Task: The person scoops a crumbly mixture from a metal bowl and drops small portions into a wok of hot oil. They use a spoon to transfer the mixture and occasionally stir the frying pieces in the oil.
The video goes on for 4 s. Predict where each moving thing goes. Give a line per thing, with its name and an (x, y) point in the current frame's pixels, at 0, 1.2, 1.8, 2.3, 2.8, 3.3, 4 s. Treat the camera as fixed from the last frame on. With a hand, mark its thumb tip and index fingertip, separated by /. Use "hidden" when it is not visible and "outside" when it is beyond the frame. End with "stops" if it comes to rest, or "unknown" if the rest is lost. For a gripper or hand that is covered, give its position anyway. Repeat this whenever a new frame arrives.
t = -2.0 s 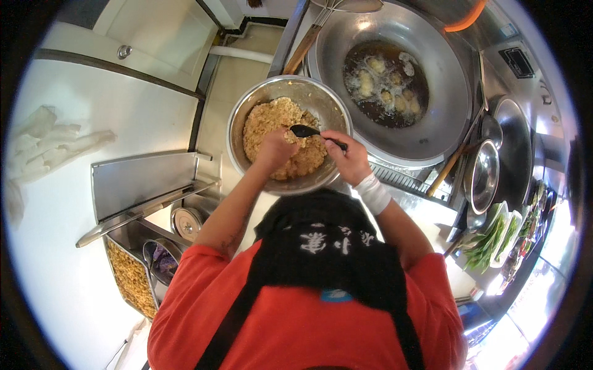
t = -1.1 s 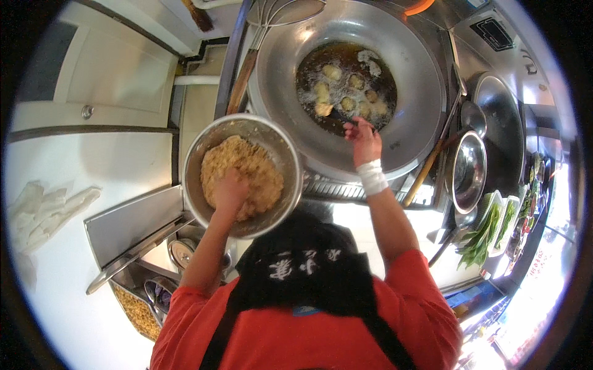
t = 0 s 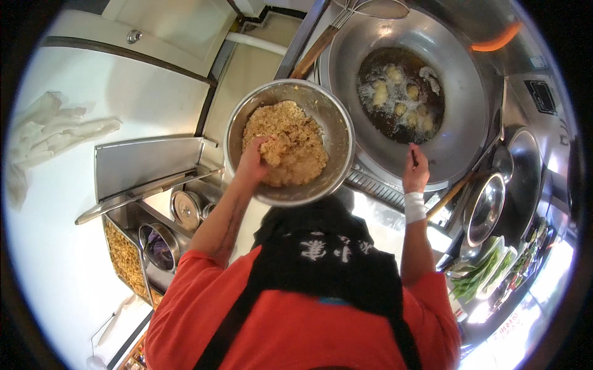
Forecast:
black spoon: (412, 151) (319, 148) (312, 153) (410, 110) (405, 98) (401, 157) (348, 147)
left hand: (266, 139)/(274, 135) (285, 142)/(285, 137) (286, 154)/(278, 148) (280, 161)/(269, 143) (277, 170)/(274, 154) (271, 153)/(270, 138) (272, 137)/(282, 132)
right hand: (410, 152)/(414, 143) (329, 163)/(329, 151) (331, 153)/(322, 151) (415, 116)/(413, 112) (403, 103)/(405, 97) (398, 160)/(402, 150) (352, 170)/(355, 156)

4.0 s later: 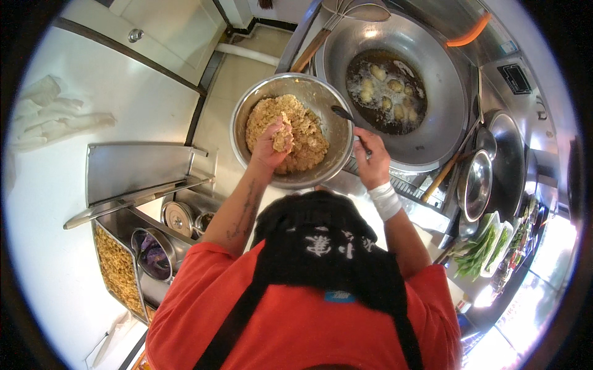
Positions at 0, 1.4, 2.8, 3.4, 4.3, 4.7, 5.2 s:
black spoon: (352, 123) (394, 107) (401, 120) (401, 141) (390, 130) (322, 125) (320, 135)
left hand: (277, 122)/(286, 119) (284, 150)/(270, 131) (267, 129)/(269, 122) (265, 114)/(274, 116) (280, 118)/(283, 120) (295, 128)/(284, 123) (288, 137)/(285, 133)
right hand: (358, 143)/(359, 130) (404, 112)/(399, 109) (400, 129)/(404, 120) (398, 146)/(403, 136) (388, 138)/(391, 128) (334, 137)/(332, 126) (342, 133)/(331, 131)

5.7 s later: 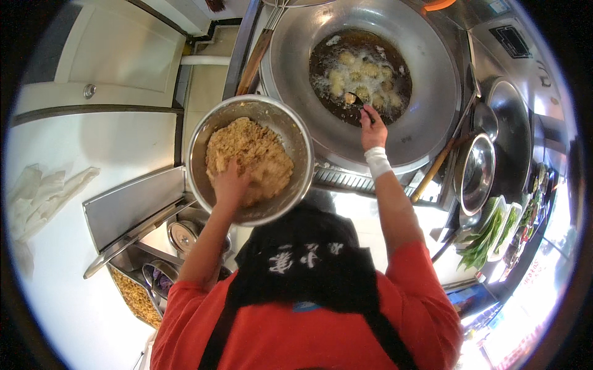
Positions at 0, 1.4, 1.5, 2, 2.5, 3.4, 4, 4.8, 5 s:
black spoon: (361, 105) (371, 149) (370, 151) (369, 150) (296, 150) (286, 148) (332, 65) (373, 142) (370, 149)
left hand: (250, 173)/(232, 158) (233, 146)/(241, 145) (231, 144)/(243, 143) (220, 150)/(231, 140) (235, 151)/(240, 146) (253, 165)/(247, 160) (256, 183)/(241, 164) (243, 176)/(239, 162) (250, 168)/(245, 155)
right hand: (363, 113)/(364, 106) (369, 156)/(373, 144) (369, 157)/(373, 146) (367, 156)/(371, 144) (308, 165)/(307, 151) (319, 143)/(308, 142) (332, 69)/(332, 57) (370, 143)/(373, 132) (369, 154)/(372, 142)

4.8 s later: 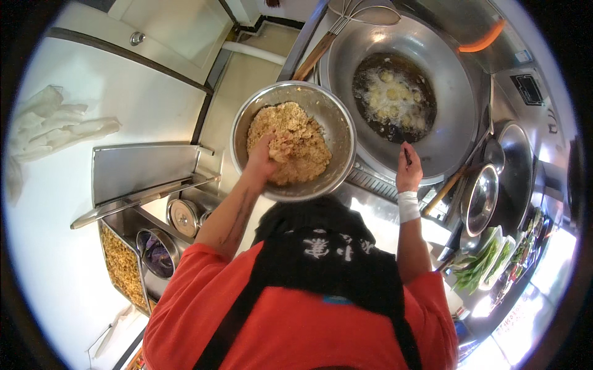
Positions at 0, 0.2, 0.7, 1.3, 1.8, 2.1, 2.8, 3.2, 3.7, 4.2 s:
black spoon: (405, 149) (404, 152) (399, 145) (390, 144) (379, 144) (332, 139) (323, 146) (413, 98) (409, 85) (408, 122)
left hand: (283, 154)/(282, 141) (291, 149)/(288, 137) (279, 128)/(291, 128) (275, 127)/(288, 127) (281, 129)/(285, 129) (294, 135)/(293, 131) (294, 149)/(288, 144) (291, 158)/(277, 135) (288, 164)/(274, 148) (282, 148)/(275, 143)
right hand: (403, 149)/(406, 140) (403, 156)/(407, 146) (399, 154)/(402, 143) (389, 149)/(392, 139) (376, 149)/(378, 138) (339, 152)/(339, 140) (350, 145)/(340, 145) (421, 103)/(418, 100) (408, 90)/(410, 81) (408, 130)/(410, 122)

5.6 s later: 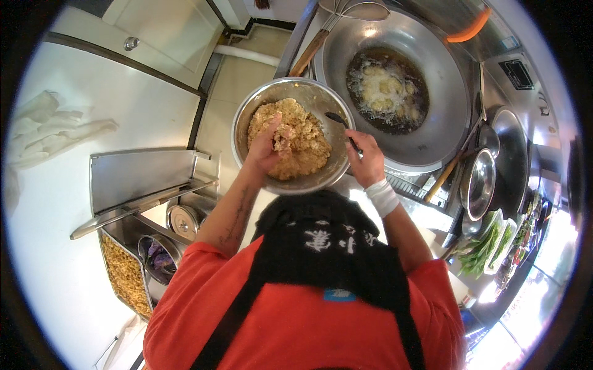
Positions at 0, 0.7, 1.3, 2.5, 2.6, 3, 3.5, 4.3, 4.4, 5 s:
black spoon: (346, 129) (316, 136) (328, 132) (409, 134) (400, 138) (391, 147) (385, 148) (357, 134) (352, 135) (319, 142)
left hand: (278, 120)/(287, 120) (296, 142)/(288, 135) (284, 146)/(277, 143) (293, 169)/(281, 156) (293, 168)/(283, 155) (290, 155)/(283, 146) (276, 131)/(283, 131) (280, 131)/(285, 131) (285, 132)/(287, 130) (294, 149)/(285, 140)
right hand: (349, 145)/(349, 131) (324, 144)/(323, 134) (357, 131)/(345, 129) (409, 138)/(411, 131) (400, 151)/(402, 143) (391, 160)/(393, 151) (385, 153)/(386, 142) (360, 150)/(361, 137) (354, 150)/(355, 137) (325, 147)/(323, 141)

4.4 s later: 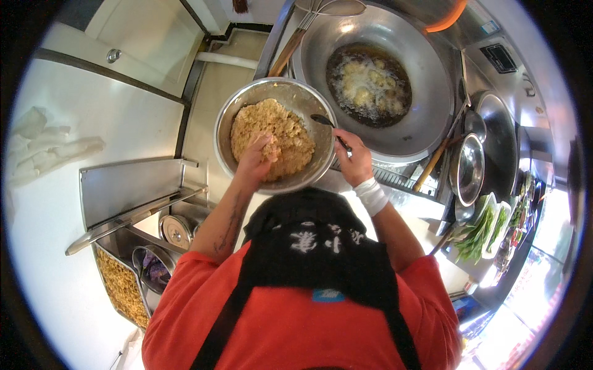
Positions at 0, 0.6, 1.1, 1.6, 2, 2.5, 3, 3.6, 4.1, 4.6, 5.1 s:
black spoon: (333, 129) (301, 139) (342, 101) (371, 60) (369, 65) (377, 132) (334, 129) (298, 138) (324, 124) (374, 90) (384, 100)
left hand: (266, 132)/(269, 130) (278, 148)/(268, 140) (277, 146)/(265, 133) (274, 152)/(257, 128) (279, 148)/(268, 141) (260, 132)/(265, 130) (258, 132)/(265, 130) (278, 149)/(269, 143) (272, 149)/(261, 140) (275, 167)/(260, 143) (274, 158)/(267, 142)
right hand: (336, 144)/(337, 131) (308, 143)/(305, 138) (368, 104)/(358, 102) (370, 62)/(372, 54) (371, 73)/(373, 66) (379, 140)/(380, 130) (338, 144)/(338, 130) (305, 144)/(303, 138) (351, 125)/(341, 124) (374, 93)/(376, 87) (383, 108)/(386, 101)

